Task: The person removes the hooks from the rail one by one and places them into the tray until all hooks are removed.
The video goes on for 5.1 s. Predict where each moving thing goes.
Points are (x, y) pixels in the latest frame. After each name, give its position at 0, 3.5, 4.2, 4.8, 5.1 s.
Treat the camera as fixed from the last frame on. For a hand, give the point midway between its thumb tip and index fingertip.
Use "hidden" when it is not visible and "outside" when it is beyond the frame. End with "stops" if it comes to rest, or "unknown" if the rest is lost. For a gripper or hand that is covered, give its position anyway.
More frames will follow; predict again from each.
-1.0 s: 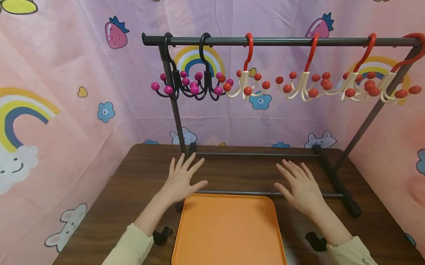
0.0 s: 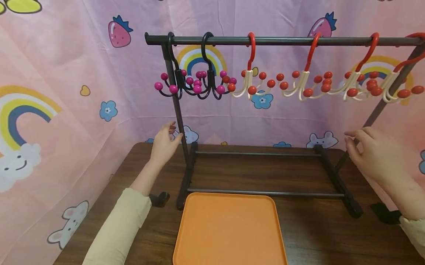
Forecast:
red and cream multi-prong hook: (390, 79) (384, 107) (323, 143) (293, 169) (284, 178)
left hand: (172, 128) (173, 117) stops
right hand: (340, 136) (403, 85) (332, 130) (296, 159) (283, 169)

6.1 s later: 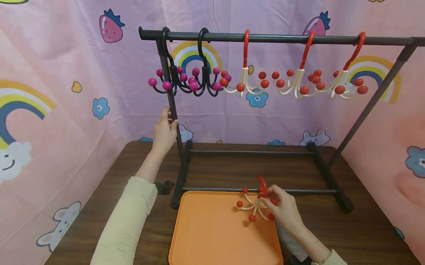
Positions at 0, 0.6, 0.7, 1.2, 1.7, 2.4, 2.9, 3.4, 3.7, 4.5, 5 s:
red and cream multi-prong hook: (342, 75) (342, 75) (342, 75) (342, 75) (342, 75) (342, 75) (343, 73) (354, 66) (362, 66) (347, 112) (308, 140)
right hand: (254, 197) (253, 201) (253, 202) (282, 171) (332, 106) (350, 57) (347, 52) (363, 40) (378, 41) (352, 96) (311, 127)

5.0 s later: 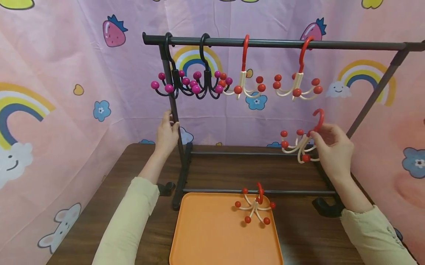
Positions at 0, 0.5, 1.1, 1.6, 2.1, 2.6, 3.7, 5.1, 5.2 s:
red and cream multi-prong hook: (305, 141) (268, 156) (240, 171) (232, 190) (228, 199) (229, 203) stops
red and cream multi-prong hook: (299, 77) (299, 77) (299, 77) (299, 77) (299, 77) (299, 77) (299, 77) (305, 69) (303, 71)
right hand: (308, 128) (266, 146) (233, 163) (223, 182) (220, 195) (221, 203) (278, 102) (298, 46) (297, 47)

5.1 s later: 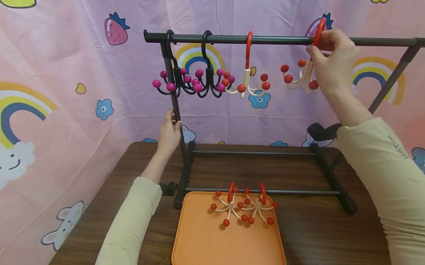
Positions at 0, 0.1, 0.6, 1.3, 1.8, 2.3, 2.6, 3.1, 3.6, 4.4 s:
red and cream multi-prong hook: (310, 66) (308, 69) (290, 98) (250, 144) (223, 169) (206, 181) (204, 192) (201, 201) (200, 204) (203, 205)
right hand: (303, 43) (302, 44) (284, 75) (241, 129) (213, 155) (197, 170) (194, 183) (190, 193) (190, 198) (206, 167)

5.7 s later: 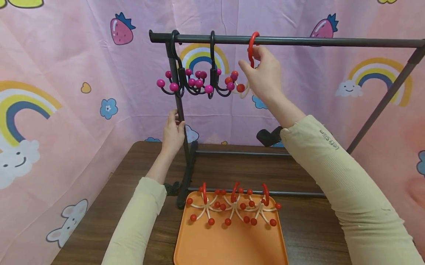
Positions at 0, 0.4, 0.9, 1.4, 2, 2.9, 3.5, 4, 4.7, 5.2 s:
red and cream multi-prong hook: (251, 73) (253, 73) (259, 68) (271, 73) (267, 107) (272, 161) (274, 195) (271, 215) (265, 231) (266, 236)
right hand: (238, 56) (241, 54) (248, 48) (262, 51) (259, 92) (263, 151) (267, 184) (266, 207) (257, 226) (259, 235)

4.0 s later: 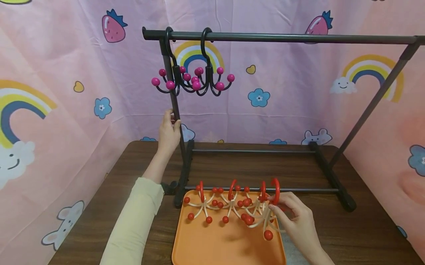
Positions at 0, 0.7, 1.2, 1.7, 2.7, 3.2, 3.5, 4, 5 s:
red and cream multi-prong hook: (268, 211) (262, 227) (263, 232) stops
right hand: (262, 204) (254, 223) (256, 232) (264, 228) (259, 167) (244, 134) (233, 113) (209, 72) (199, 50)

